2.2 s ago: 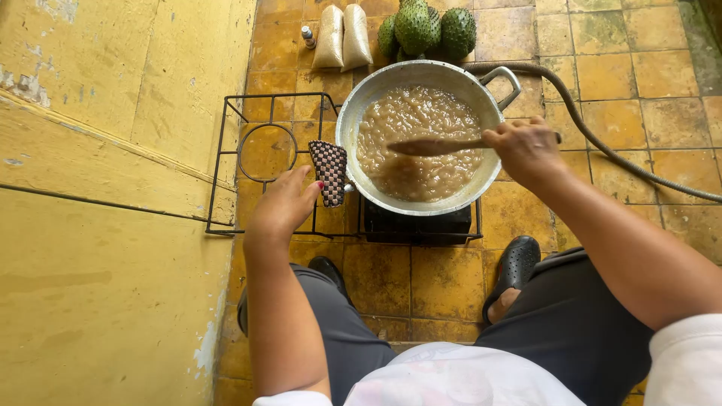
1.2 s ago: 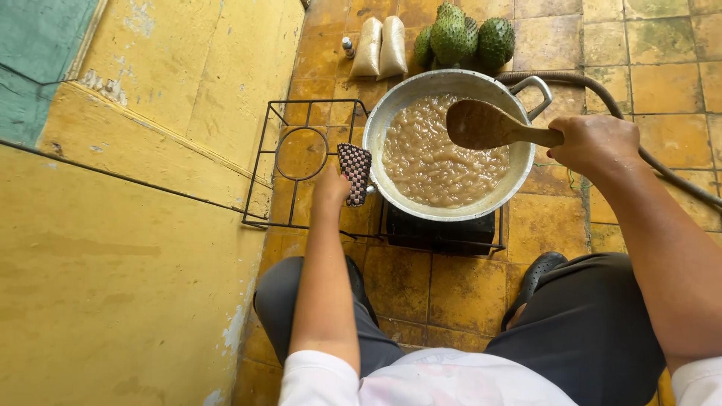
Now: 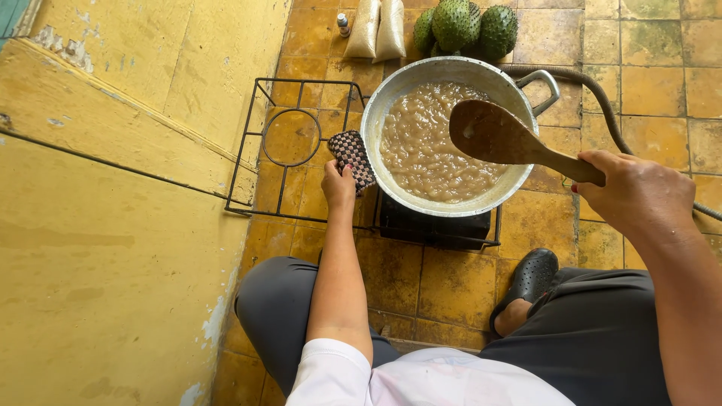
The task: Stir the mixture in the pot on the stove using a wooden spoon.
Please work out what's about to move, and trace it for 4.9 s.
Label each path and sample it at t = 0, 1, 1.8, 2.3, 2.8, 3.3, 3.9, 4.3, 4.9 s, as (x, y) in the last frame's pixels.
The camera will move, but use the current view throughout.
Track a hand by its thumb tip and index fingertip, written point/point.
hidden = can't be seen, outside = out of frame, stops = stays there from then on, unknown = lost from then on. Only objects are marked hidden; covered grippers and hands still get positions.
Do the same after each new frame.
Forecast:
wooden spoon: (528, 148) (535, 156) (521, 155) (529, 152) (545, 137) (549, 130) (537, 163) (542, 162) (529, 180)
left hand: (345, 167)/(337, 162) (349, 168)/(333, 151) (352, 159)/(341, 141) (349, 159)/(341, 141) (342, 154)/(306, 134) (347, 244)/(345, 218) (348, 250)/(343, 227) stops
right hand: (573, 180)/(580, 161) (569, 183)/(575, 164) (561, 184)/(565, 166) (565, 178)/(569, 159) (578, 165)/(582, 153) (586, 149)/(581, 158) (572, 182)/(573, 190) (583, 178)/(582, 187) (562, 189)/(567, 192)

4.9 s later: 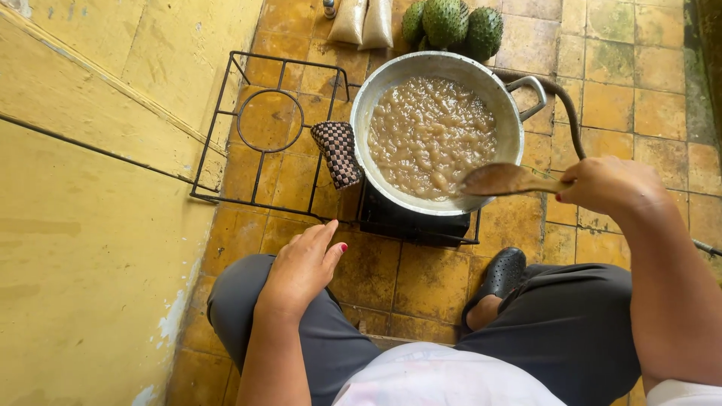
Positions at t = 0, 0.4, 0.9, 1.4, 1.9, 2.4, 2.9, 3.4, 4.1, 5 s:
wooden spoon: (526, 182) (495, 156) (464, 191) (456, 204) (450, 192) (426, 157) (383, 152) (437, 148) (508, 156) (522, 120)
right hand: (559, 192)/(561, 195) (537, 180)/(534, 172) (496, 201)/(493, 196) (493, 220)/(487, 219) (484, 207)/(478, 211) (430, 177)/(430, 178) (382, 172)/(390, 174) (460, 177)/(457, 181) (536, 183)/(535, 176) (552, 149)/(546, 139)

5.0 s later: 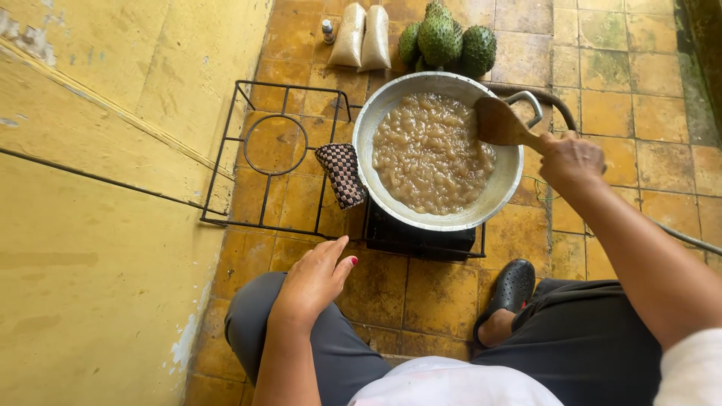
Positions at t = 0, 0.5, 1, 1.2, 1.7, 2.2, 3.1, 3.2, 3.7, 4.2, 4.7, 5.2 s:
wooden spoon: (519, 132) (509, 110) (490, 98) (470, 96) (454, 101) (488, 132) (427, 163) (421, 167) (418, 154) (463, 149) (491, 146) (477, 181)
left hand: (351, 260)/(345, 238) (345, 258)/(339, 238) (339, 256)/(332, 236) (342, 255)/(335, 236) (345, 250)/(337, 233) (342, 251)/(334, 234) (356, 246)/(346, 230) (354, 246)/(345, 230) (353, 248)/(344, 232) (346, 248)/(338, 232) (351, 251)/(343, 234) (350, 255)/(342, 235)
right hand: (551, 158)/(545, 150) (546, 124)/(532, 115) (531, 105)/(514, 90) (500, 106)/(491, 89) (490, 108)/(484, 107) (537, 123)/(525, 131) (460, 173)/(452, 172) (452, 178)/(443, 177) (450, 175)/(448, 172) (507, 168)/(495, 170) (528, 167)/(520, 167) (502, 182)/(493, 179)

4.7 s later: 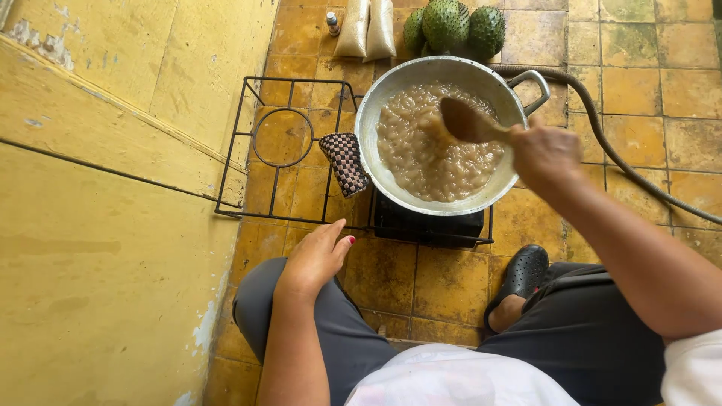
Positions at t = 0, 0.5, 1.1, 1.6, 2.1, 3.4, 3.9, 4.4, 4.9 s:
wooden spoon: (490, 129) (478, 165) (521, 140) (496, 124) (495, 142) (464, 127) (481, 122) (512, 118) (524, 132)
right hand: (527, 149)/(521, 150) (502, 165)/(494, 163) (559, 144)/(551, 141) (532, 129)/(521, 124) (520, 146)/(517, 143) (500, 137)/(491, 136) (513, 129)/(508, 129) (542, 123)/(532, 125) (568, 128)/(548, 137)

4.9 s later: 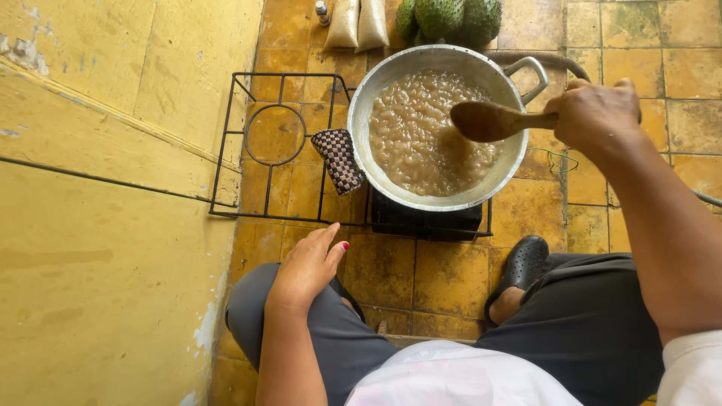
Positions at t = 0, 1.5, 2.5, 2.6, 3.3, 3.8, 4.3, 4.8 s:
wooden spoon: (520, 121) (455, 144) (455, 127) (446, 118) (454, 100) (483, 101) (516, 109) (532, 121)
right hand: (566, 116)/(545, 125) (483, 139)/(481, 143) (490, 126)/(484, 130) (487, 121)/(477, 123) (484, 103)/(475, 104) (514, 110)/(508, 108) (547, 111)/(543, 123) (566, 117)/(562, 122)

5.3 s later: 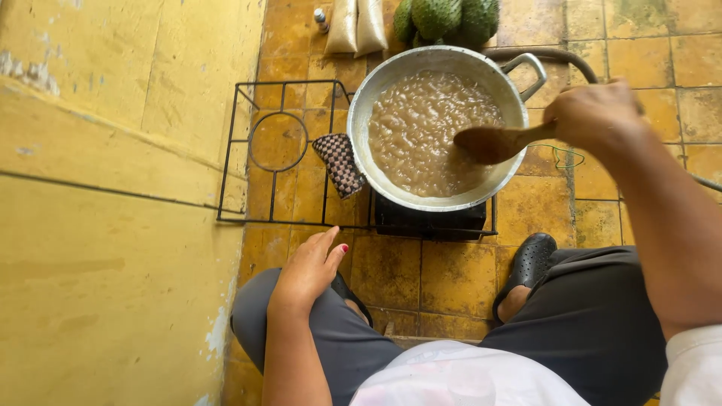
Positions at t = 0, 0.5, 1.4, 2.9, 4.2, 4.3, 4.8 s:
wooden spoon: (523, 136) (487, 151) (468, 159) (476, 165) (474, 156) (474, 164) (477, 156)
right hand: (547, 138)/(559, 141) (517, 141)/(514, 147) (497, 152)/(494, 157) (517, 157)/(503, 158) (512, 151)/(506, 151) (514, 158)/(505, 161) (517, 150)/(507, 151)

